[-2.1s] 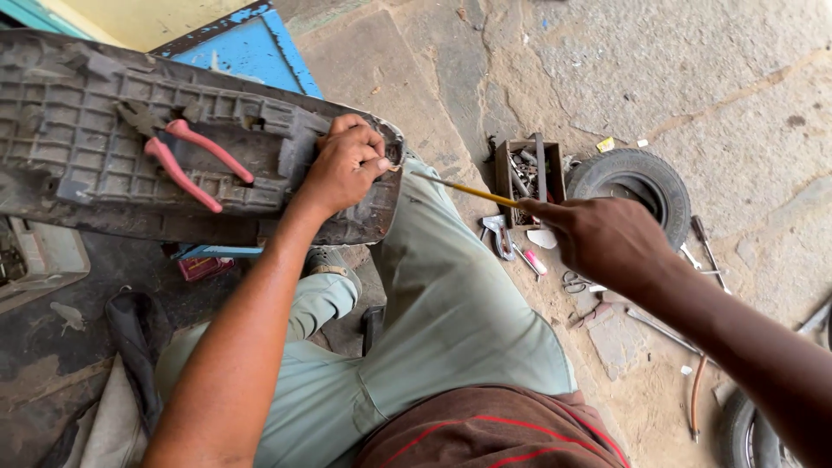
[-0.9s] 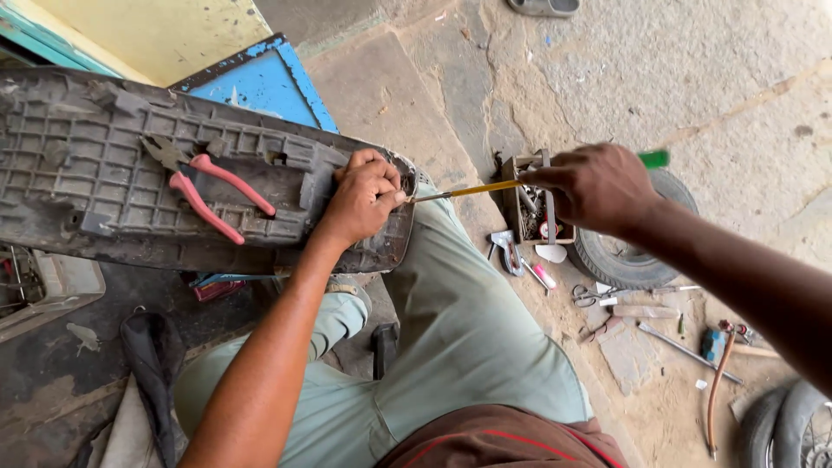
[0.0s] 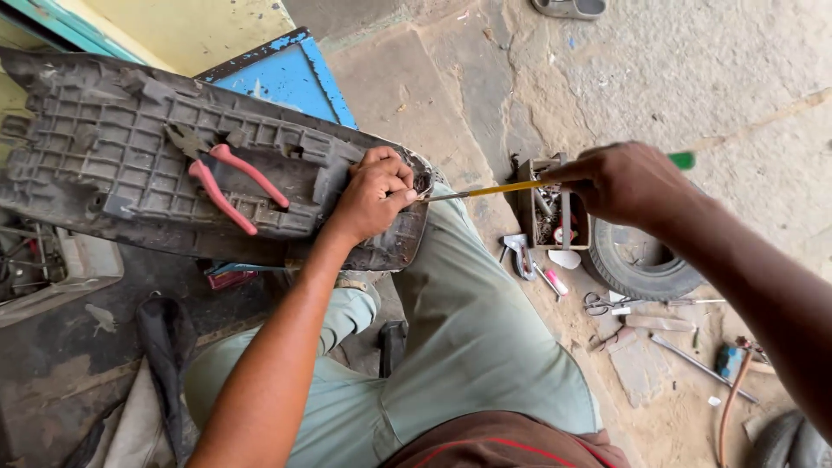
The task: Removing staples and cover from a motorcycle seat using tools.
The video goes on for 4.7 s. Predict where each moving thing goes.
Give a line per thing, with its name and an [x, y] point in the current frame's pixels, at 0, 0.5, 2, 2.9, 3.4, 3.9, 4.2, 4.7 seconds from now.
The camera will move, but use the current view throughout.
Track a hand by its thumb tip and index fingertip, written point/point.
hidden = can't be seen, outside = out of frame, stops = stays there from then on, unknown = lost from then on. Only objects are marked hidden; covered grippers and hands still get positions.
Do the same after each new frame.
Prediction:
long screwdriver with yellow shaft and green handle: [551, 181] [531, 243] [537, 231] [546, 220] [532, 243] [513, 245] [543, 169] [514, 217]
left hand: [414, 197]/[405, 201] [414, 194]/[405, 200] [414, 185]/[404, 188] [418, 183]/[407, 188] [423, 182]/[406, 189] [420, 175]/[407, 174] [414, 185]/[401, 171] [410, 168]/[400, 162]
right hand: [564, 191]/[541, 182] [550, 253]/[526, 236] [555, 245]/[539, 226] [556, 239]/[528, 213] [549, 261]/[522, 228] [521, 255]/[512, 237] [547, 175]/[516, 170] [536, 233]/[515, 214]

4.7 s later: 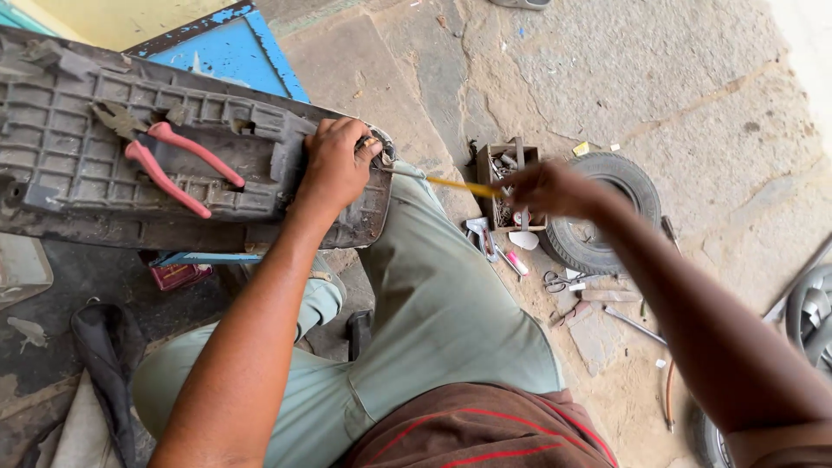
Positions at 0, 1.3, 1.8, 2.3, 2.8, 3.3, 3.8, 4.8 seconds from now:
long screwdriver with yellow shaft and green handle: [486, 191] [531, 197] [520, 204] [503, 176] [492, 209] [486, 232] [513, 192] [491, 213]
left hand: [381, 145]/[370, 139] [394, 168]/[383, 165] [398, 158]/[380, 168] [360, 165]/[372, 134] [367, 172]/[376, 129] [367, 173]/[377, 129] [388, 189]/[391, 158] [377, 179]/[388, 167]
right hand: [509, 204]/[487, 188] [538, 208]/[526, 197] [524, 215]/[511, 200] [522, 181]/[507, 176] [517, 219]/[492, 208] [496, 237]/[483, 232] [517, 204]/[492, 189] [506, 230]/[474, 210]

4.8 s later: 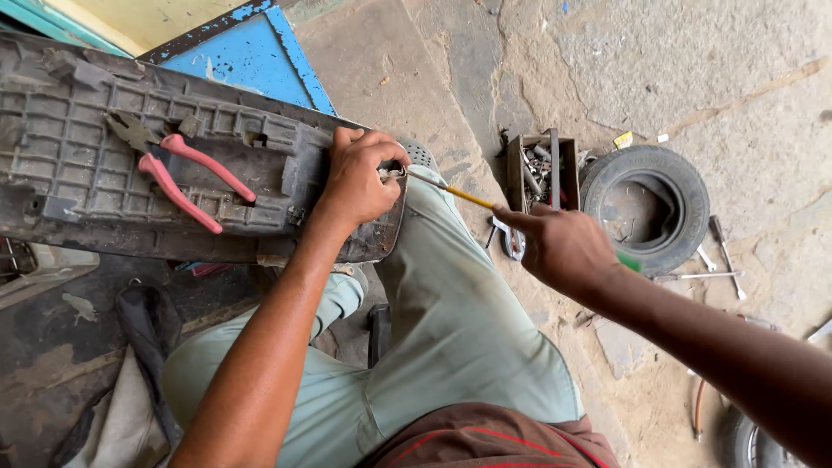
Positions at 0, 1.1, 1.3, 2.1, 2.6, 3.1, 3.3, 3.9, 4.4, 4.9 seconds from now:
long screwdriver with yellow shaft and green handle: [515, 216] [534, 233] [519, 236] [378, 278] [393, 272] [468, 260] [497, 255] [553, 201] [525, 224] [502, 212]
left hand: [393, 177]/[405, 165] [399, 174]/[385, 181] [398, 174]/[385, 180] [408, 165]/[391, 172] [405, 158]/[391, 165] [402, 159]/[389, 166] [397, 161]/[389, 167] [397, 174]/[383, 180] [402, 179]/[390, 177] [399, 175]/[386, 182]
right hand: [530, 235]/[497, 211] [540, 248]/[516, 227] [524, 250]/[501, 228] [356, 287]/[357, 283] [376, 270]/[377, 267] [449, 239]/[429, 243] [479, 241]/[474, 242] [518, 201]/[502, 188] [502, 218]/[483, 197] [504, 222]/[474, 198]

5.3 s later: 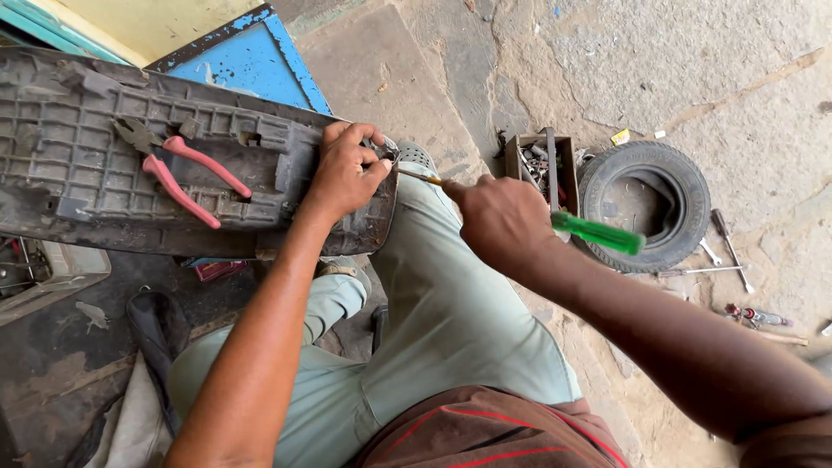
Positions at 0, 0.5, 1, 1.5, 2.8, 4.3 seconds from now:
long screwdriver with yellow shaft and green handle: [510, 204] [513, 196] [514, 212] [521, 168] [489, 196] [518, 180]
left hand: [387, 164]/[376, 174] [381, 168]/[371, 176] [385, 160]/[373, 170] [391, 170]/[379, 174] [386, 182]/[377, 184] [388, 182]/[381, 183]
right hand: [481, 202]/[448, 176] [494, 197]/[454, 175] [498, 209]/[467, 184] [489, 172]/[463, 159] [470, 201]/[448, 189] [484, 183]/[447, 169]

